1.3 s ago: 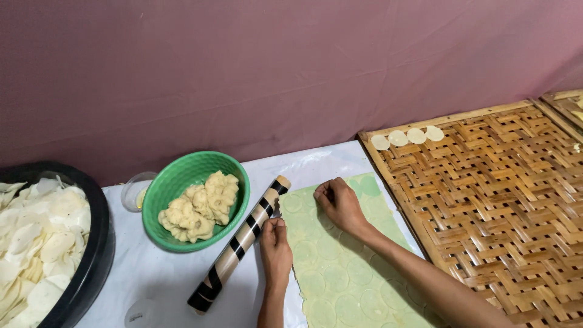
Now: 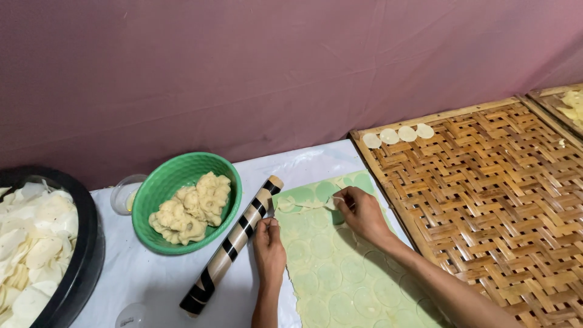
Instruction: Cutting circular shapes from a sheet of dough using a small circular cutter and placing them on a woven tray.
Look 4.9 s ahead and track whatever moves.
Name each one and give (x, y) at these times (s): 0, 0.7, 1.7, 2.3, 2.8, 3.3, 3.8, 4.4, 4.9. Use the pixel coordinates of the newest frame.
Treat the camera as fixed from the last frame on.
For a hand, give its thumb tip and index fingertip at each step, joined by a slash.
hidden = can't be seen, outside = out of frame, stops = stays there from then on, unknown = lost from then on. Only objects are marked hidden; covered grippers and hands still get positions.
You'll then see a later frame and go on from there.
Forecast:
small dough circle: (333, 202) (433, 135) (434, 127) stops
thin dough scrap: (308, 205) (308, 205) hidden (286, 201) (281, 207) (275, 210) hidden hidden (299, 200)
left hand: (273, 224)/(279, 231) (271, 222)/(277, 229) (268, 223)/(273, 228) (268, 223)/(273, 229) (288, 222)/(269, 206) (269, 223)/(265, 214) (261, 225)/(266, 223) stops
right hand: (338, 201)/(337, 199) (433, 134)/(431, 132) (286, 212)/(288, 212) (297, 185)/(296, 188) (288, 201)/(285, 196) (285, 204)/(279, 202) (297, 203)/(289, 188) (266, 205)/(268, 204) (298, 197)/(300, 192)

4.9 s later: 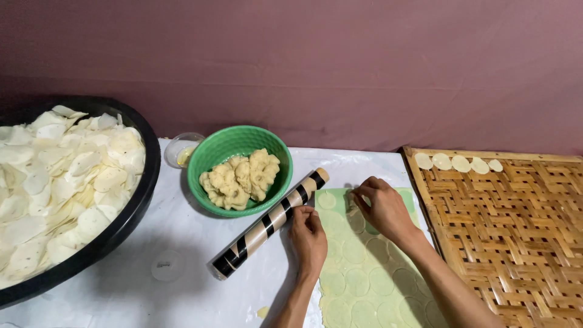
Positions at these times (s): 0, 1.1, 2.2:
small dough circle: (327, 200) (416, 191) (524, 163)
thin dough scrap: (350, 200) (364, 204) (364, 204)
right hand: (352, 196)/(354, 193) (429, 191)/(424, 188) (467, 175)/(459, 172)

